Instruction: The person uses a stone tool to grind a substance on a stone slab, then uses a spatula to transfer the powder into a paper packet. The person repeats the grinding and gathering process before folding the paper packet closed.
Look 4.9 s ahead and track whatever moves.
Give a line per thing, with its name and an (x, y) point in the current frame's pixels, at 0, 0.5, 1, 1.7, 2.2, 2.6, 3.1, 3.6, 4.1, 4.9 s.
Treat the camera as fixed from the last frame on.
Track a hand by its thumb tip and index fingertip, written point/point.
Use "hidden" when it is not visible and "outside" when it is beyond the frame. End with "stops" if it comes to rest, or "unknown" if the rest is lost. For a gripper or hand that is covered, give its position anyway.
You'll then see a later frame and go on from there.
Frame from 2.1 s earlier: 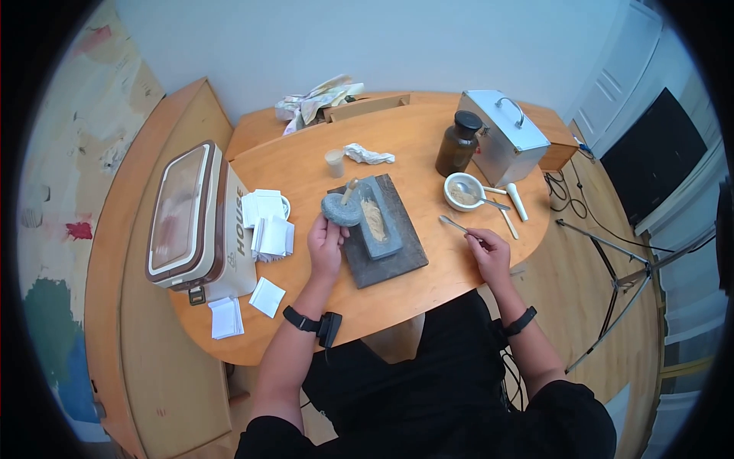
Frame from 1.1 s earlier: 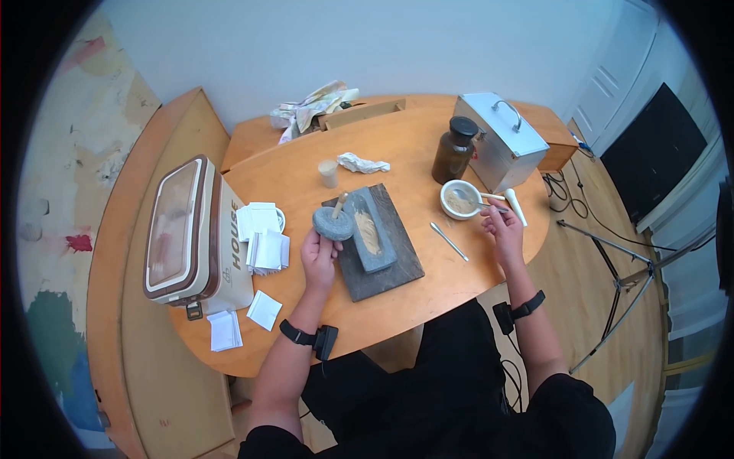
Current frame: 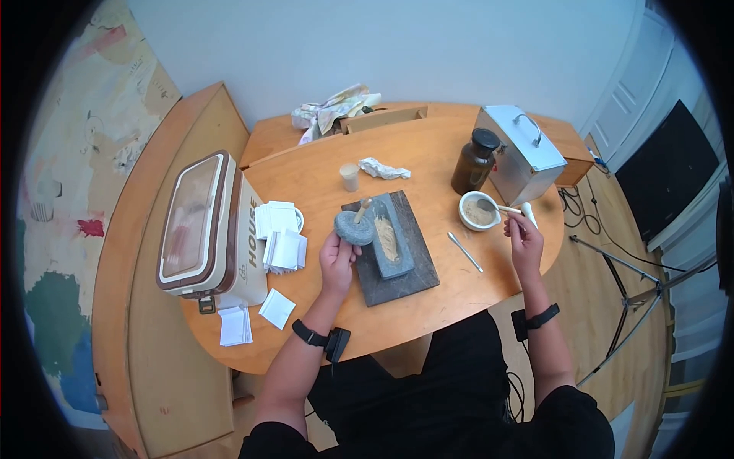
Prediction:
stone grinding wheel with wooden axle: (354, 227) (355, 227) (357, 231) (386, 221) (387, 239) (388, 240) (386, 228) (382, 219) (385, 228) (391, 239)
left hand: (346, 235)/(355, 232) (347, 233)/(356, 231) (348, 235)/(357, 233) (372, 225)/(368, 229) (369, 255)/(363, 245) (370, 257)/(364, 247) (369, 244)/(365, 235) (368, 231)/(364, 223) (371, 239)/(366, 231) (377, 247)/(372, 238)
right hand: (513, 221)/(508, 212) (509, 226)/(510, 217) (465, 256)/(463, 243) (408, 217)/(414, 220) (415, 236)/(413, 229) (419, 239)/(416, 232) (415, 227)/(411, 222) (409, 216)/(406, 211) (413, 229)/(411, 223) (418, 235)/(415, 231)

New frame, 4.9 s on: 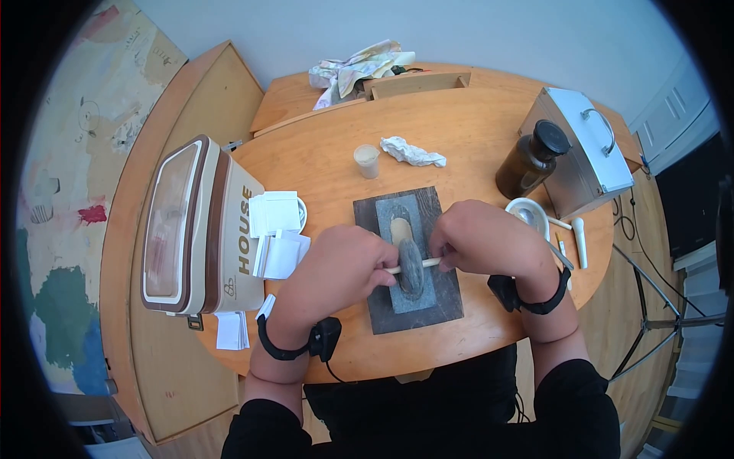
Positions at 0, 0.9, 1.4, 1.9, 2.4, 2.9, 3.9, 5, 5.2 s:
stone grinding wheel with wooden axle: (411, 267) (408, 264) (400, 225) (407, 259) (400, 225) (405, 251) (411, 273) (406, 259) (410, 275)
left hand: (391, 277)/(385, 265) (386, 279)/(381, 265) (382, 241)/(376, 229) (386, 275)/(381, 263) (380, 235)/(375, 224) (387, 270)/(380, 256) (390, 291)/(386, 275) (386, 270)/(380, 258) (384, 289)/(382, 276)
right hand: (448, 265)/(444, 259) (446, 265)/(443, 257) (435, 225)/(432, 216) (444, 264)/(440, 253) (433, 222)/(431, 214) (445, 253)/(440, 245) (453, 271)/(452, 264) (445, 253)/(442, 244) (447, 275)/(444, 267)

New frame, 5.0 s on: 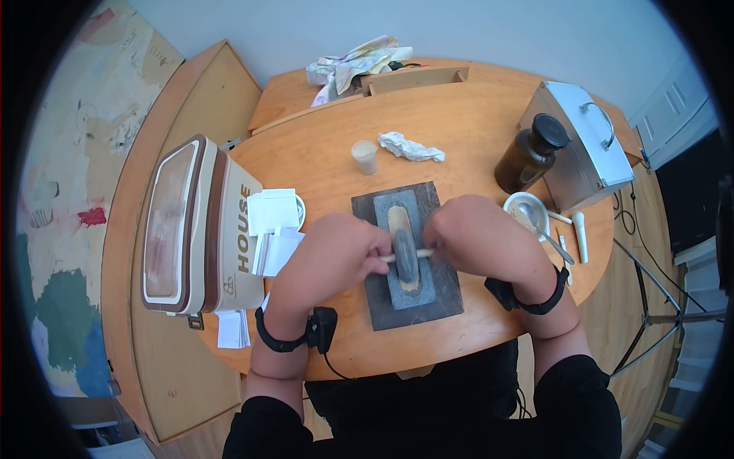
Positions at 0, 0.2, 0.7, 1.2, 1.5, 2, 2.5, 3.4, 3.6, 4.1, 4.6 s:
stone grinding wheel with wooden axle: (405, 255) (409, 271) (398, 224) (407, 265) (396, 216) (406, 270) (397, 217) (397, 218) (401, 244) (398, 233) (405, 258)
left hand: (385, 266)/(379, 254) (383, 286)/(381, 272) (380, 235)/(372, 224) (387, 280)/(382, 270) (378, 224)/(371, 215) (377, 283)/(380, 269) (372, 231)/(368, 219) (373, 231)/(368, 222) (376, 257)/(372, 249) (376, 251)/(372, 241) (378, 271)/(375, 260)
right hand: (444, 248)/(441, 239) (447, 270)/(443, 262) (432, 219)/(430, 213) (444, 263)/(440, 258) (431, 218)/(430, 212) (445, 266)/(447, 259) (433, 216)/(434, 211) (434, 220)/(433, 214) (440, 238)/(439, 231) (438, 235)/(436, 228) (443, 253)/(443, 246)

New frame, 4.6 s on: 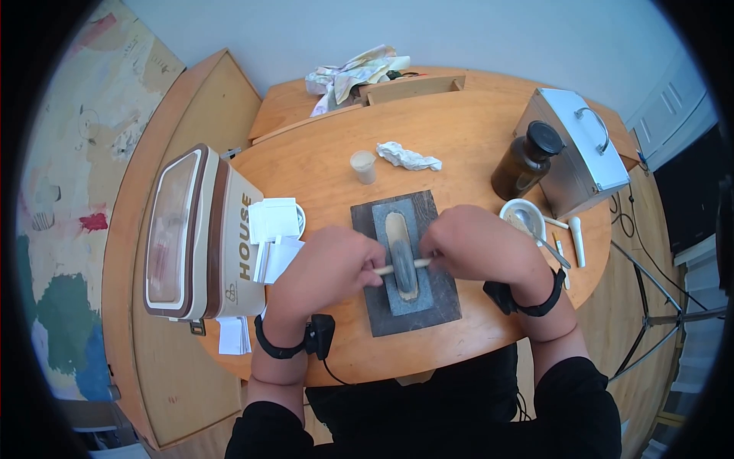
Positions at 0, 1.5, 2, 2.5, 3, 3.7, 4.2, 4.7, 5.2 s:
stone grinding wheel with wooden axle: (403, 265) (396, 226) (397, 244) (398, 245) (398, 245) (403, 262) (400, 241) (406, 264) (397, 226)
left hand: (377, 278)/(374, 268) (374, 244)/(369, 231) (372, 254)/(367, 243) (372, 257)/(367, 248) (372, 258)/(368, 248) (377, 276)/(375, 264) (376, 257)/(372, 247) (379, 277)/(377, 266) (375, 242)/(370, 232)
right hand: (440, 260)/(440, 253) (430, 225)/(430, 219) (424, 240)/(411, 220) outside (482, 371)/(475, 367) (444, 259)/(444, 251) (438, 238)/(438, 236) (441, 257)/(441, 252) (433, 227)/(435, 221)

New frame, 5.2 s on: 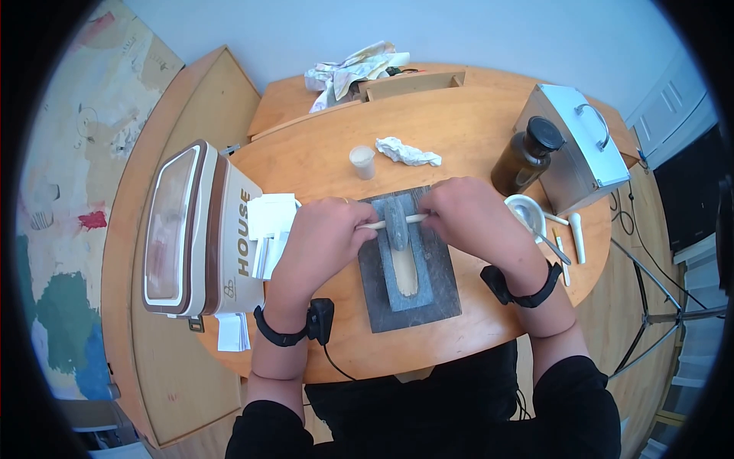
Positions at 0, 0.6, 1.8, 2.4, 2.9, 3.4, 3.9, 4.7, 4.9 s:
stone grinding wheel with wooden axle: (396, 221) (384, 199) (349, 227) stops
thin metal spatula: hidden hidden (487, 258) (435, 207) (435, 222) (441, 205) (443, 229) (426, 220) (421, 232)
left hand: (374, 237)/(369, 227) (361, 212)/(357, 206) (346, 237)/(353, 237) stops
right hand: (432, 222)/(435, 216) (434, 191)/(436, 179) (504, 275)/(498, 269) (444, 218)/(437, 210) (448, 229)/(439, 222) (459, 220)/(450, 211) (466, 246)/(458, 240) (445, 241)/(438, 228) (441, 253)/(433, 243)

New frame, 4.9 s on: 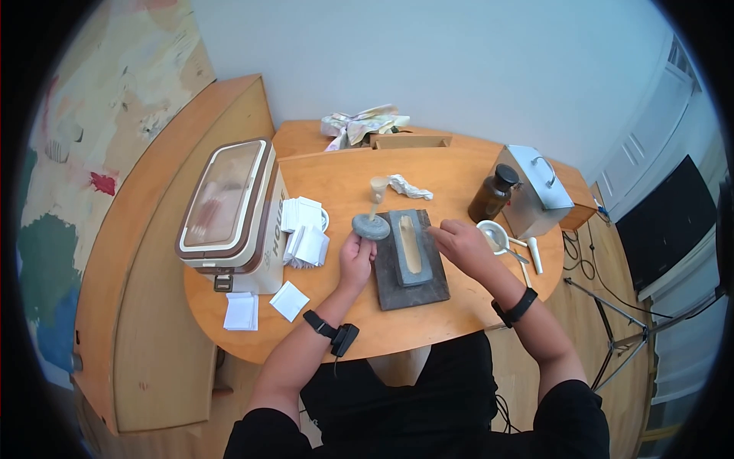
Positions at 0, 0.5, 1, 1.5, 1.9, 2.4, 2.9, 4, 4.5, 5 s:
thin metal spatula: (424, 229) (425, 229) (420, 230) (420, 224) (418, 223) (418, 226) (432, 250) (418, 237) (427, 233) (437, 254)
right hand: (439, 243)/(434, 233) (443, 245)/(439, 236) (437, 244)/(434, 235) (437, 237)/(436, 234) (432, 234)/(432, 230) (437, 240)/(435, 238) (450, 261)/(451, 257) (437, 249)/(435, 244) (443, 248)/(438, 237) (452, 265)/(448, 254)

